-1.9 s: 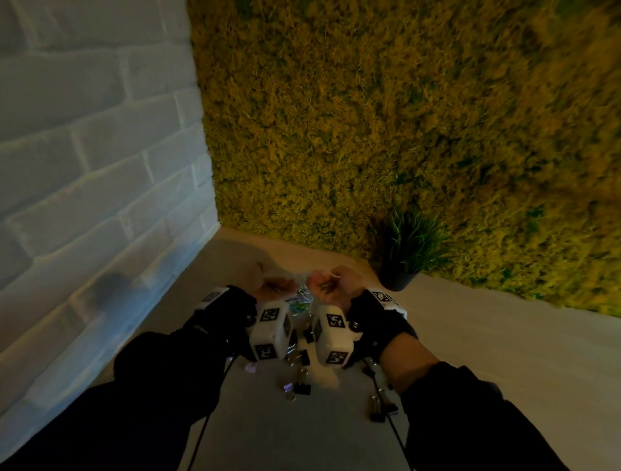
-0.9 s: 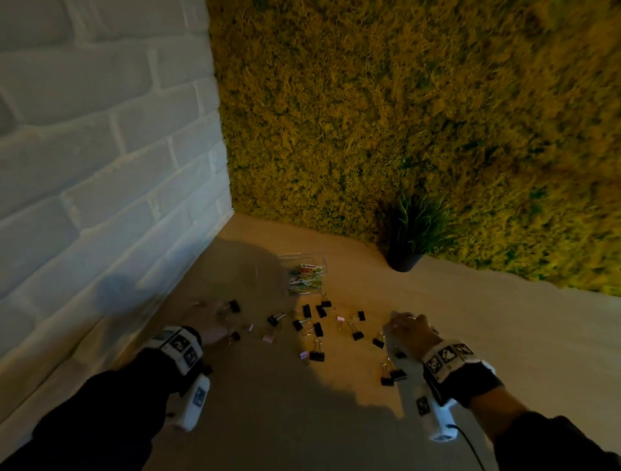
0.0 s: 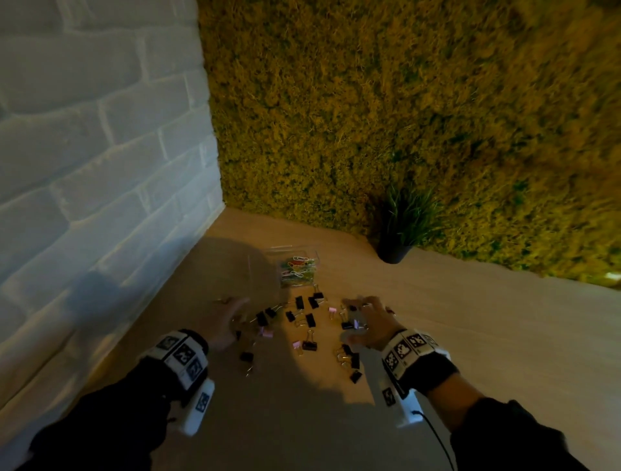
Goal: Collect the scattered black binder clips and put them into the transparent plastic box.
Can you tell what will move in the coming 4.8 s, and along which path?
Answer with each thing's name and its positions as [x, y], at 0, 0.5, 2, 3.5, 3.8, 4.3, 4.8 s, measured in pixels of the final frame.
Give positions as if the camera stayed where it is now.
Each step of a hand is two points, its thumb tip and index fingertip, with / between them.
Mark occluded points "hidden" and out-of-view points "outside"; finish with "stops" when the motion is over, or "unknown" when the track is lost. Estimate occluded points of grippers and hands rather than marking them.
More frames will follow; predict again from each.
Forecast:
small pink binder clip: [333, 310] hidden [358, 325] stops
left hand: [234, 338]/[247, 301] [261, 335]/[265, 318] [272, 287]/[279, 290] [277, 317]/[284, 306] [275, 316]/[283, 320] [296, 259]/[295, 260] [282, 267]/[289, 283]
right hand: [341, 337]/[346, 304] [327, 323]/[328, 319] [368, 300]/[362, 301] [357, 326]/[361, 322] [358, 326]/[363, 325] [358, 329]/[363, 327] [350, 326]/[360, 323]

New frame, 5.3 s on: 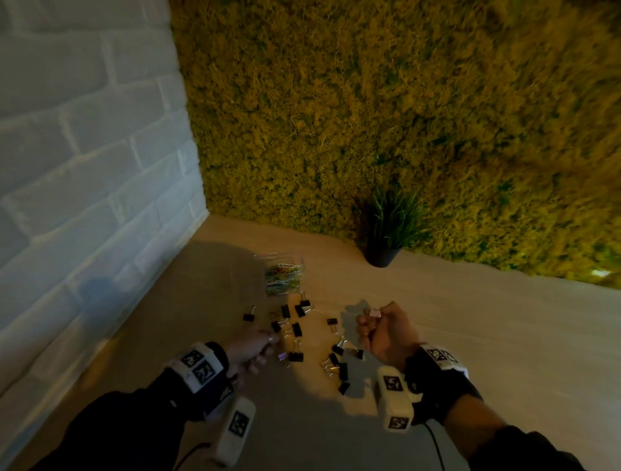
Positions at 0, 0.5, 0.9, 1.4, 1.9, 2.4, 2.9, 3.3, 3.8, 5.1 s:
black binder clip: [343, 371] [343, 371] [343, 371] [343, 371] [342, 370] [347, 349] [354, 343] [364, 337] [355, 311] [300, 276]
black binder clip: hidden hidden hidden [238, 372] [238, 372] [238, 372] [238, 372] [237, 366] [252, 330] [233, 268]
small pink binder clip: [375, 313] [307, 275] hidden hidden hidden hidden hidden hidden hidden hidden
small pink binder clip: [269, 340] [243, 279] hidden hidden hidden hidden hidden hidden hidden hidden
left hand: [277, 337]/[276, 347] [263, 275]/[262, 273] [212, 241]/[243, 260] [234, 342]/[233, 334] [260, 361]/[269, 338] [263, 333]/[275, 328] [246, 328]/[247, 338] [247, 367]/[247, 358] [269, 316]/[263, 325] [225, 251]/[243, 248]
right hand: [374, 312]/[370, 316] [310, 260]/[301, 265] [271, 242]/[254, 244] [310, 339]/[311, 329] [334, 391]/[325, 345] [337, 368]/[335, 348] [343, 353]/[344, 350] [356, 343]/[356, 343] [362, 308]/[354, 308] [288, 266]/[293, 269]

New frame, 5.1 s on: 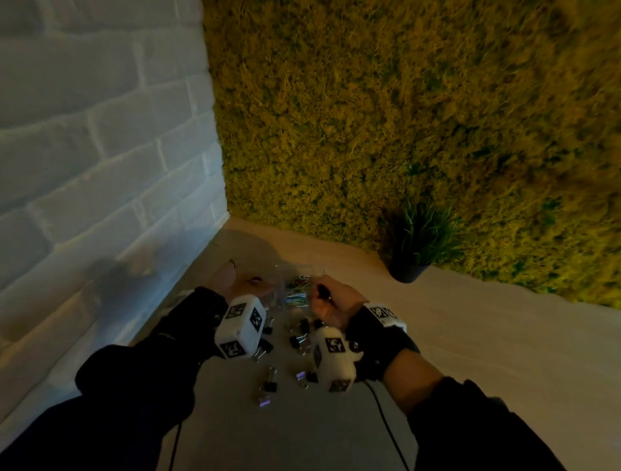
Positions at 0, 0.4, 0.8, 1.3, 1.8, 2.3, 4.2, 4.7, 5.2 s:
black binder clip: [316, 347] [316, 347] [316, 347] [322, 347] [337, 346] [361, 328] hidden hidden hidden
black binder clip: [323, 292] [277, 277] hidden hidden hidden hidden hidden hidden hidden
black binder clip: [267, 330] [267, 330] [267, 330] [259, 335] [251, 339] [239, 327] hidden hidden hidden
left hand: [246, 261]/[266, 260] [251, 259]/[241, 267] [256, 314]/[264, 316] [265, 349]/[274, 336] [250, 355]/[260, 342] [260, 324]/[272, 314] [241, 255]/[240, 264] [273, 408]/[283, 356] [271, 390]/[277, 377]
right hand: [311, 280]/[317, 285] [290, 250]/[279, 260] [321, 276]/[316, 290] [319, 360]/[314, 337] [327, 356]/[331, 346] [353, 319]/[354, 323] [296, 255]/[286, 261] [351, 386]/[349, 345] [355, 383]/[354, 382]

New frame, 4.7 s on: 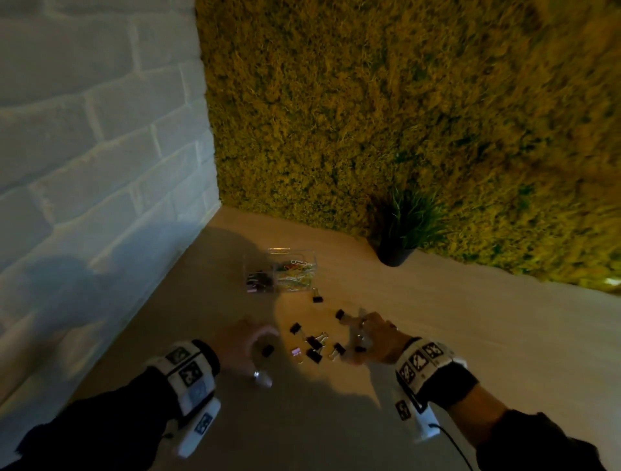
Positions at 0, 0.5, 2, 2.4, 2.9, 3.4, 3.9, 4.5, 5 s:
transparent plastic box: [280, 272] [280, 272] [280, 272] [280, 272] [280, 272] [276, 277] [302, 297] stops
black binder clip: [314, 355] [314, 355] [355, 296] [347, 282] [330, 277] [298, 271] hidden hidden hidden
black binder clip: [268, 351] [266, 356] [269, 299] [255, 264] hidden hidden hidden hidden hidden
black binder clip: [317, 299] [317, 299] [317, 299] [317, 299] [317, 299] [317, 299] [317, 299] [317, 299] [345, 342]
small pink binder clip: [296, 352] [296, 352] [264, 283] hidden hidden hidden hidden hidden hidden
left hand: [271, 381]/[279, 334] [268, 366]/[274, 353] [280, 288]/[279, 296] [251, 254]/[265, 252] [240, 255]/[244, 244] [263, 288]/[261, 263] [230, 272]/[249, 259] [204, 329]/[209, 316] [298, 328]/[308, 326]
right hand: [344, 359]/[341, 323] [347, 357]/[346, 356] [350, 287]/[350, 293] [340, 267]/[339, 275] [326, 256]/[322, 264] [298, 257]/[279, 256] [312, 264]/[311, 269] [331, 336]/[331, 318] [330, 343]/[326, 331]

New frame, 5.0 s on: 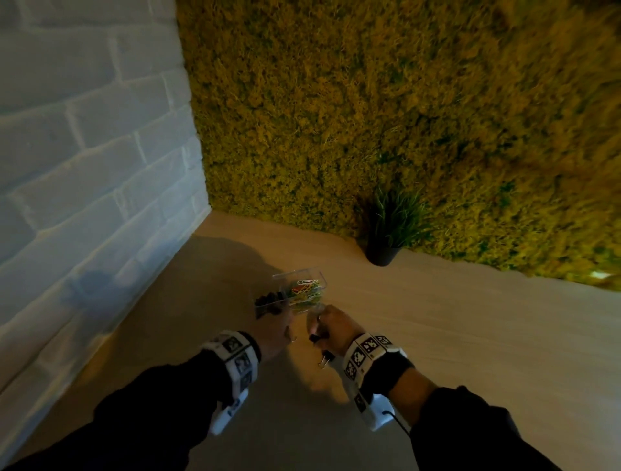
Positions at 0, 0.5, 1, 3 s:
transparent plastic box: [289, 294] [289, 294] [289, 294] [263, 302]
black binder clip: [286, 331] [289, 333] [312, 341] hidden
black binder clip: [316, 336] [354, 328] [404, 325] hidden
left hand: [285, 328]/[295, 326] [296, 325]/[294, 339] [324, 322]/[324, 339] [271, 316]/[263, 283]
right hand: [317, 342]/[313, 331] [340, 333]/[345, 330] [382, 304]/[382, 320] [276, 278]/[268, 281]

